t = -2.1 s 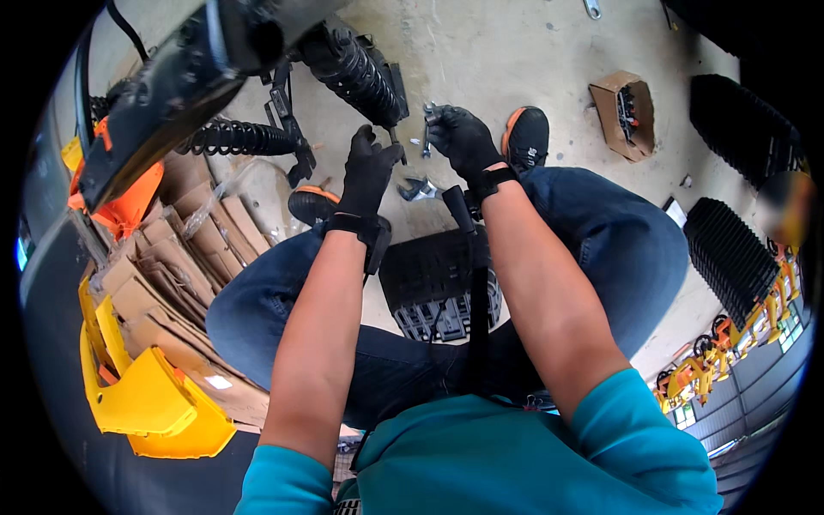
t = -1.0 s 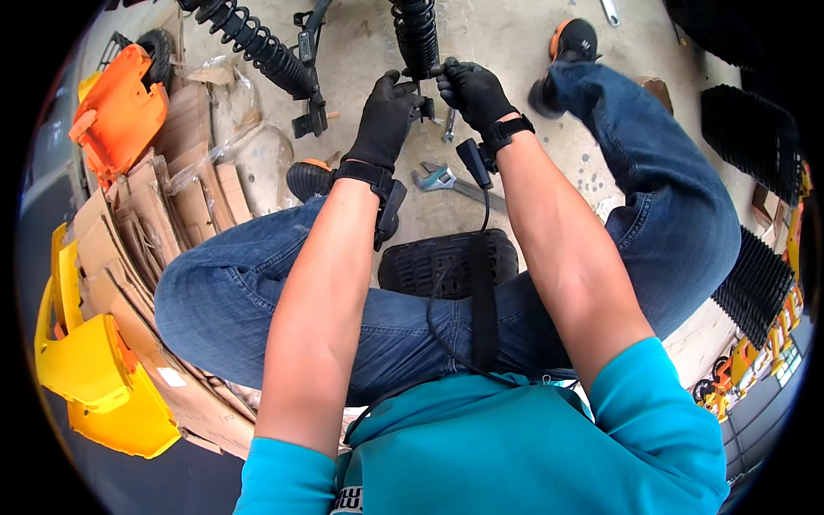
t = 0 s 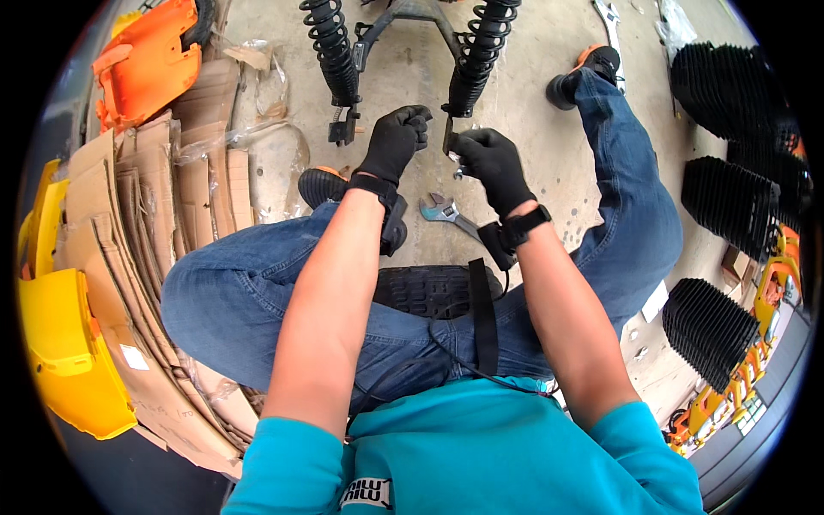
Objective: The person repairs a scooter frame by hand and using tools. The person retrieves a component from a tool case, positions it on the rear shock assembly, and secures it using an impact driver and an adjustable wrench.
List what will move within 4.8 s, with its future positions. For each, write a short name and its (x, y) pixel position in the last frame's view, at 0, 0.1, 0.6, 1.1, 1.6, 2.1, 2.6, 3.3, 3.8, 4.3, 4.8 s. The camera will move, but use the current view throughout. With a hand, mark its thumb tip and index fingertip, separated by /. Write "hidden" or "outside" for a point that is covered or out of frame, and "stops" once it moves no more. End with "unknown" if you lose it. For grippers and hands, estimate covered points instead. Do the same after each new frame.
left hand: (426, 116)/(431, 112) (428, 113)/(433, 109) (435, 102)/(439, 108) (437, 103)/(440, 110) (437, 103)/(439, 108) (427, 97)/(443, 109) (408, 102)/(430, 111) (410, 101)/(432, 111) (433, 102)/(442, 110) (438, 105)/(445, 110) (426, 97)/(446, 104)
right hand: (460, 140)/(460, 144) (483, 142)/(481, 147) (464, 137)/(459, 147) (458, 146)/(460, 148) stops

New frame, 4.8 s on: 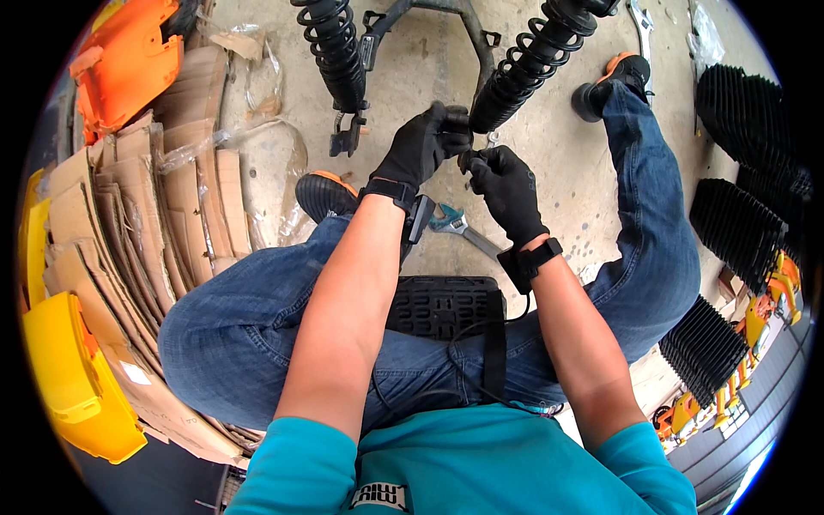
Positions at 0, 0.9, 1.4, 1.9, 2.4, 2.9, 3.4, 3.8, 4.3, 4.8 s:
dark metal socket bit: (456, 120) (491, 46) outside outside outside outside outside outside outside outside
left hand: (443, 104)/(464, 111) (451, 28)/(459, 29) outside outside outside outside outside outside outside outside
right hand: (474, 163)/(475, 166) (502, 143)/(503, 139) (598, 33)/(585, 18) (595, 16)/(592, 32) (591, 13)/(584, 24) (588, 27)/(576, 27) (588, 30)/(572, 26) (589, 28)/(575, 25) (588, 29)/(577, 24) (597, 26)/(581, 23)

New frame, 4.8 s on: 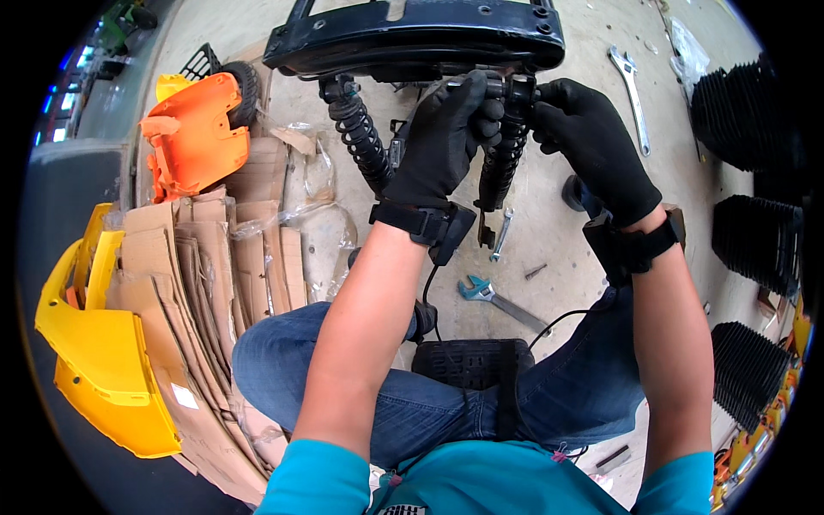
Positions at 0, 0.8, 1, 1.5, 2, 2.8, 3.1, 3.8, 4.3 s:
dark metal socket bit: (482, 85) (471, 86) (455, 85) (471, 88) (473, 86) (461, 81) (469, 82) stops
left hand: (476, 82)/(494, 86) (469, 80)/(485, 81) (451, 81)/(468, 77) (474, 82)/(483, 83) (471, 82)/(486, 78) (437, 74)/(455, 71) (445, 81)/(466, 67) (466, 87)/(474, 69) (476, 88)/(477, 72)
right hand: (537, 108)/(530, 108) (535, 103)/(531, 111) (534, 103)/(529, 112) (533, 104)/(534, 109) (529, 97)/(530, 103) stops

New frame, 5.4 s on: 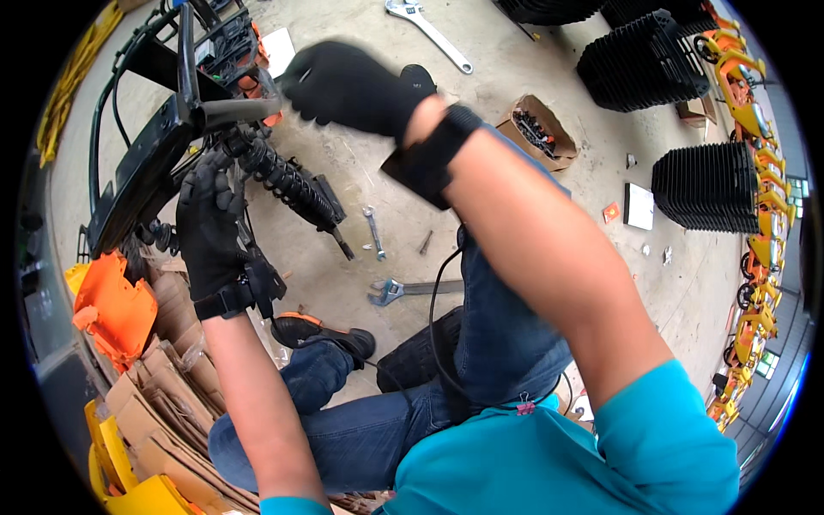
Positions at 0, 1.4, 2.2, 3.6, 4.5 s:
left hand: (205, 164)/(214, 148) (395, 323)/(379, 313) (272, 290)/(274, 259) (196, 118)/(164, 115) (167, 143)/(167, 158)
right hand: (298, 92)/(303, 85) (375, 207)/(372, 210) (715, 242)/(695, 216) outside outside

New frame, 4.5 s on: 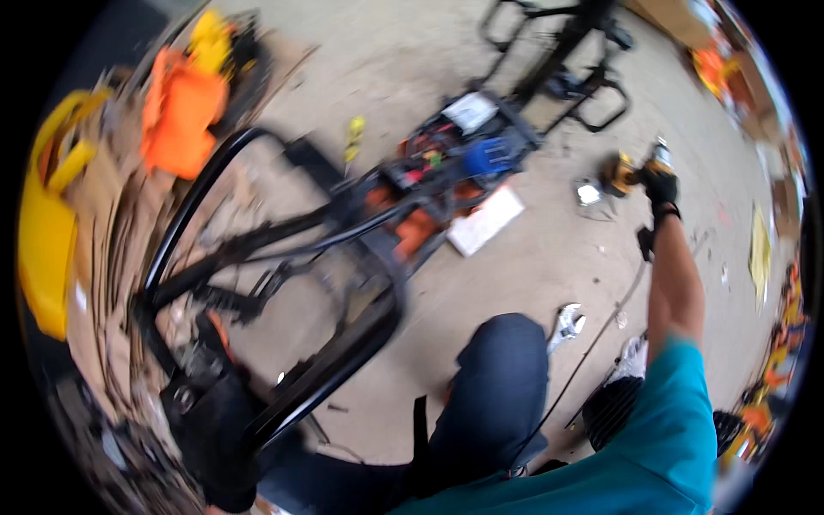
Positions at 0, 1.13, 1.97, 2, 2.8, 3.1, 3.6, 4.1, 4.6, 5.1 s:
yellow DeWalt impact driver: (640, 169) (431, 433) (276, 370) (276, 368) (291, 354) (288, 348) (295, 325) (292, 318) stops
left hand: (229, 403)/(228, 378) (216, 434)/(225, 428) (211, 325)/(234, 334) (213, 326)/(236, 335) (236, 295)/(242, 302) (235, 308)/(246, 314) (228, 312)/(240, 313) (245, 363)/(255, 361) (265, 374)/(279, 361) (214, 305)/(226, 297)
right hand: (657, 176)/(659, 179) (432, 454)/(450, 444) (236, 403)/(260, 398) (235, 400)/(258, 394) (254, 380)/(275, 371) (249, 375)/(267, 366) (255, 359)/(270, 348) (249, 386)/(262, 377) (438, 473)/(442, 471) (287, 383)/(308, 364)

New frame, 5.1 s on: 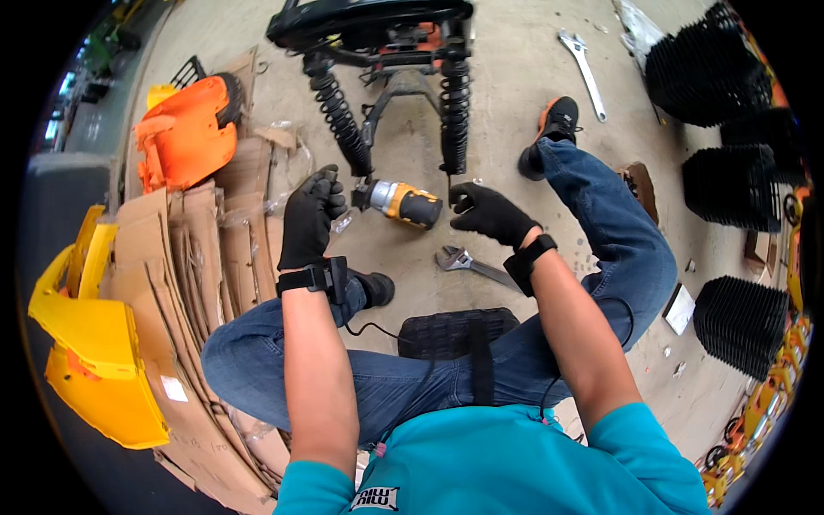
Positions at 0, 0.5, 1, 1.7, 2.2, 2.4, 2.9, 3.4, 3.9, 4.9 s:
yellow DeWalt impact driver: (403, 203) (428, 208) (421, 190) (464, 200) (467, 204) (468, 206) (471, 206) (474, 213) (468, 226) (593, 238)
dark metal socket bit: hidden hidden hidden (318, 185) (334, 179) (334, 181) (336, 183) (350, 190) (359, 185) (551, 145)
left hand: (330, 174)/(337, 168) (331, 194)/(340, 190) (311, 170)/(318, 175) (303, 193)/(320, 167) (313, 180)/(331, 169) (310, 178)/(331, 170) (316, 176)/(337, 178) (330, 181)/(351, 186) (308, 167)/(334, 159) (479, 220)/(474, 209)
right hand: (458, 220)/(456, 190) (414, 227)/(418, 211) (408, 208)/(410, 195) (434, 233)/(427, 211) (435, 238)/(426, 209) (437, 244)/(426, 210) (440, 240)/(432, 211) (441, 254)/(433, 217) (447, 267)/(436, 235) (562, 234)/(567, 209)

